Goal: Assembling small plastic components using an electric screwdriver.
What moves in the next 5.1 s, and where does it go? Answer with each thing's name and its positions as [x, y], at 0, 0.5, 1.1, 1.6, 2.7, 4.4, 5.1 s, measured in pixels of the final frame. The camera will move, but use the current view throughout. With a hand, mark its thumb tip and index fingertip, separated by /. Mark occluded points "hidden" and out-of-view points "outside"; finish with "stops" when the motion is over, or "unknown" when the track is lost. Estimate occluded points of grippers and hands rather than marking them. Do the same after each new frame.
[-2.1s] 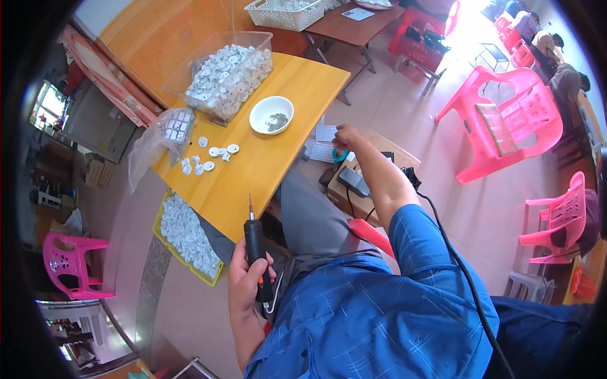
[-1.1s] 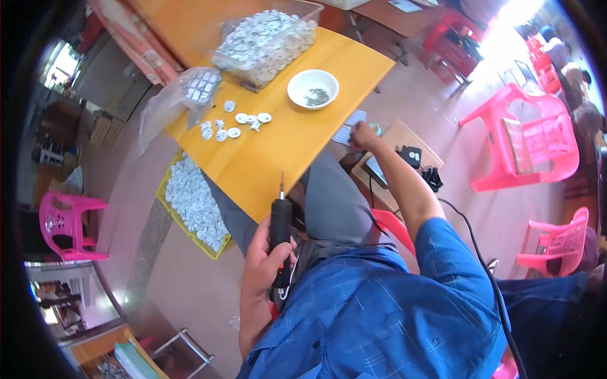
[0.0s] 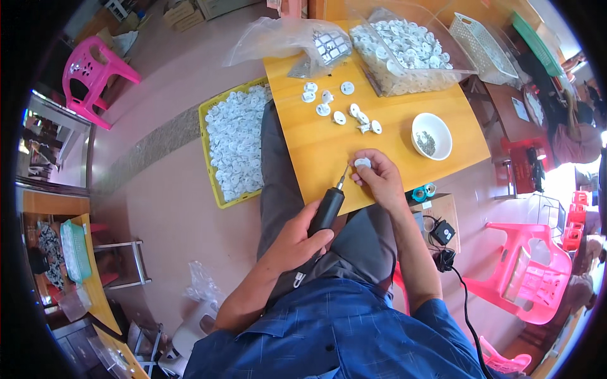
left hand: [331, 235]/[332, 204] [337, 229]/[338, 200] [338, 227]/[338, 199] [338, 228]/[339, 200] [338, 227]/[339, 200] [336, 221]/[340, 200] [334, 217]/[338, 197]

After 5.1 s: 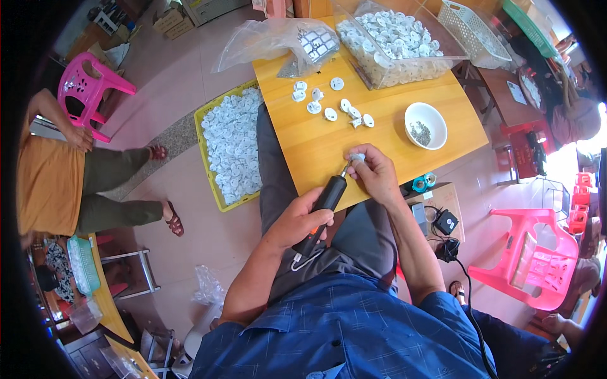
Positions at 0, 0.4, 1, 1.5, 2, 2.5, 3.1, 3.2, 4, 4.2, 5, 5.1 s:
black electric screwdriver: [325, 203] [326, 203] [334, 207] [303, 200] [312, 203] [324, 207] [327, 206] [328, 206] [332, 212] [333, 211] [326, 209] [325, 208]
round white plastic component: [357, 157] [357, 157] [366, 150] [325, 136] [313, 131] stops
tiny metal screw: hidden hidden hidden hidden hidden hidden hidden hidden [355, 163] [355, 162] [344, 157] [342, 155]
left hand: [331, 214]/[335, 194] [332, 214]/[337, 195] [331, 211]/[346, 198] [304, 208]/[310, 190] [317, 217]/[320, 197] [329, 221]/[332, 200] [335, 223]/[338, 202] [336, 224]/[339, 203] [340, 231]/[341, 202] [340, 230]/[342, 202] [337, 227]/[335, 195] [333, 226]/[331, 194]
right hand: [353, 159]/[350, 156] [354, 160]/[350, 155] [362, 153]/[359, 143] [328, 148]/[327, 129] [421, 126]/[423, 123] [419, 129]/[418, 129] [422, 117]/[425, 119] [416, 120]/[417, 122] [358, 152]/[359, 148] [359, 153]/[360, 148] [354, 154]/[351, 144] [365, 137]/[365, 128]

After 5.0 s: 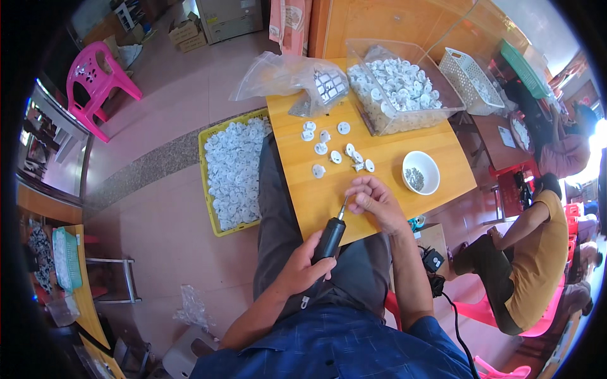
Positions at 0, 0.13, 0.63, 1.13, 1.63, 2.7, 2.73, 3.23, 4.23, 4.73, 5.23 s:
black electric screwdriver: [326, 244] [325, 243] [323, 241] [324, 243] [279, 230] [274, 228] [275, 228] [275, 229] [276, 229] [279, 230] [306, 242]
left hand: [335, 262]/[335, 232] [332, 261]/[332, 231] [330, 260]/[330, 231] [331, 260]/[330, 231] [285, 237]/[282, 216] [281, 233]/[280, 215] [281, 233]/[281, 215] unknown
right hand: [357, 196]/[354, 186] [367, 180]/[367, 172] [375, 170]/[376, 162] [356, 189]/[339, 195] [312, 208]/[314, 200] [335, 184]/[337, 185] [336, 183]/[338, 184] [327, 183]/[328, 180] [320, 181]/[325, 179] [326, 183]/[332, 183] [343, 190]/[340, 189]

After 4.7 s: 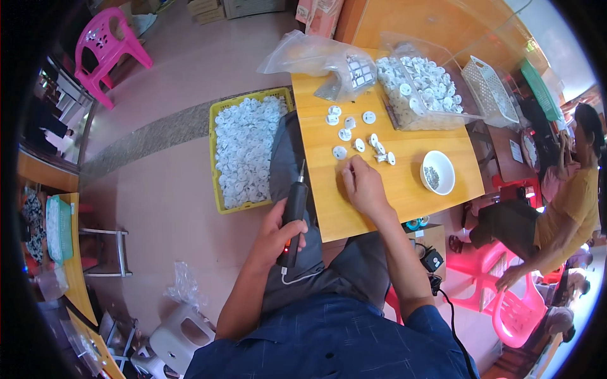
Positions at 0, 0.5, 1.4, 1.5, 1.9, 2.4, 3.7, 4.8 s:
black electric screwdriver: [294, 213] [321, 228] [327, 238] [328, 239] [330, 230] [328, 230] [351, 221] [349, 222]
round white plastic component: [391, 158] [391, 158] [391, 158] [391, 158] [391, 157] [389, 165] [381, 181] [378, 182]
tiny metal screw: hidden [357, 183] [360, 201] [361, 201] [358, 186] [355, 184] [376, 184] hidden
left hand: [302, 224]/[300, 201] [327, 248]/[329, 217] [330, 257]/[336, 228] [333, 257]/[339, 229] [335, 250]/[339, 220] [333, 249]/[337, 221] [358, 240]/[357, 215] [356, 241]/[354, 216]
right hand: [344, 171]/[351, 172] [361, 180]/[358, 178] [362, 200]/[361, 193] [363, 200]/[360, 192] [388, 161]/[388, 154] [386, 168]/[391, 161] [376, 183]/[377, 174] [374, 186]/[374, 176]

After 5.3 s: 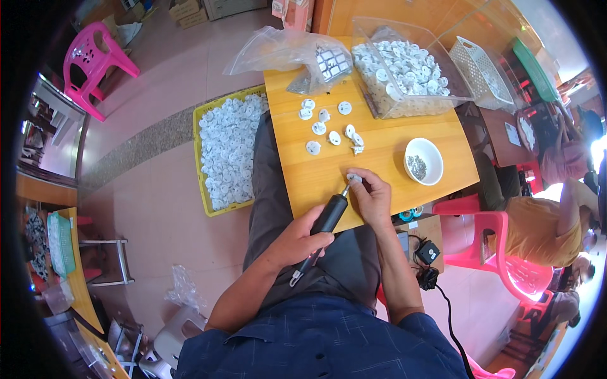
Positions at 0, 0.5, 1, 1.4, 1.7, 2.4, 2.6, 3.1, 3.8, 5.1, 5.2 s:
black electric screwdriver: [326, 219] [321, 217] [320, 217] [320, 217] [322, 217] [326, 216] [327, 214] [324, 215] [323, 227] [313, 234] [314, 235]
round white plastic component: [355, 178] [371, 172] [381, 168] [368, 166] stops
left hand: [333, 238]/[334, 210] [327, 236]/[329, 208] [325, 234]/[328, 208] [325, 234]/[327, 207] [328, 234]/[327, 206] [334, 231]/[335, 205] [333, 229]/[333, 204] [333, 230]/[333, 202] [327, 249]/[332, 215] [320, 256]/[329, 227] [320, 256]/[328, 226]
right hand: [350, 180]/[349, 172] [371, 174]/[371, 165] [381, 170]/[383, 159] [405, 162]/[408, 151] [418, 160]/[420, 158] [415, 155]/[417, 155] [414, 152]/[417, 153] [421, 145]/[423, 147] [358, 173]/[359, 164] [352, 180]/[347, 163] [356, 174]/[353, 158]

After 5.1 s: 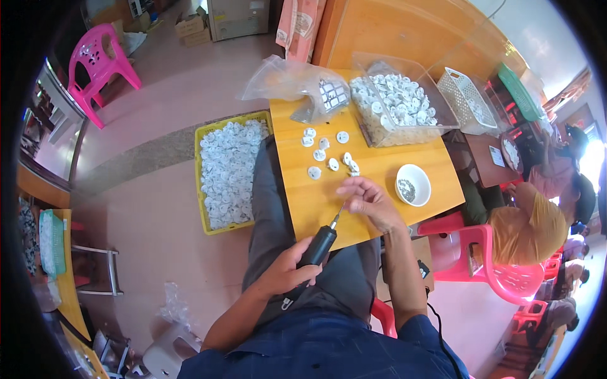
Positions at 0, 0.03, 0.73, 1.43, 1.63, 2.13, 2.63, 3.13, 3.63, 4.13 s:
round white plastic component: [354, 173] [354, 173] [361, 174] [384, 166] [374, 178] [362, 196] [357, 199] [350, 201] stops
right hand: [350, 202]/[346, 186] [354, 197]/[351, 182] [357, 176]/[366, 173] [388, 169]/[388, 161] [382, 176]/[382, 170] [358, 195]/[362, 189] [353, 200]/[354, 188] [345, 203]/[344, 194] stops

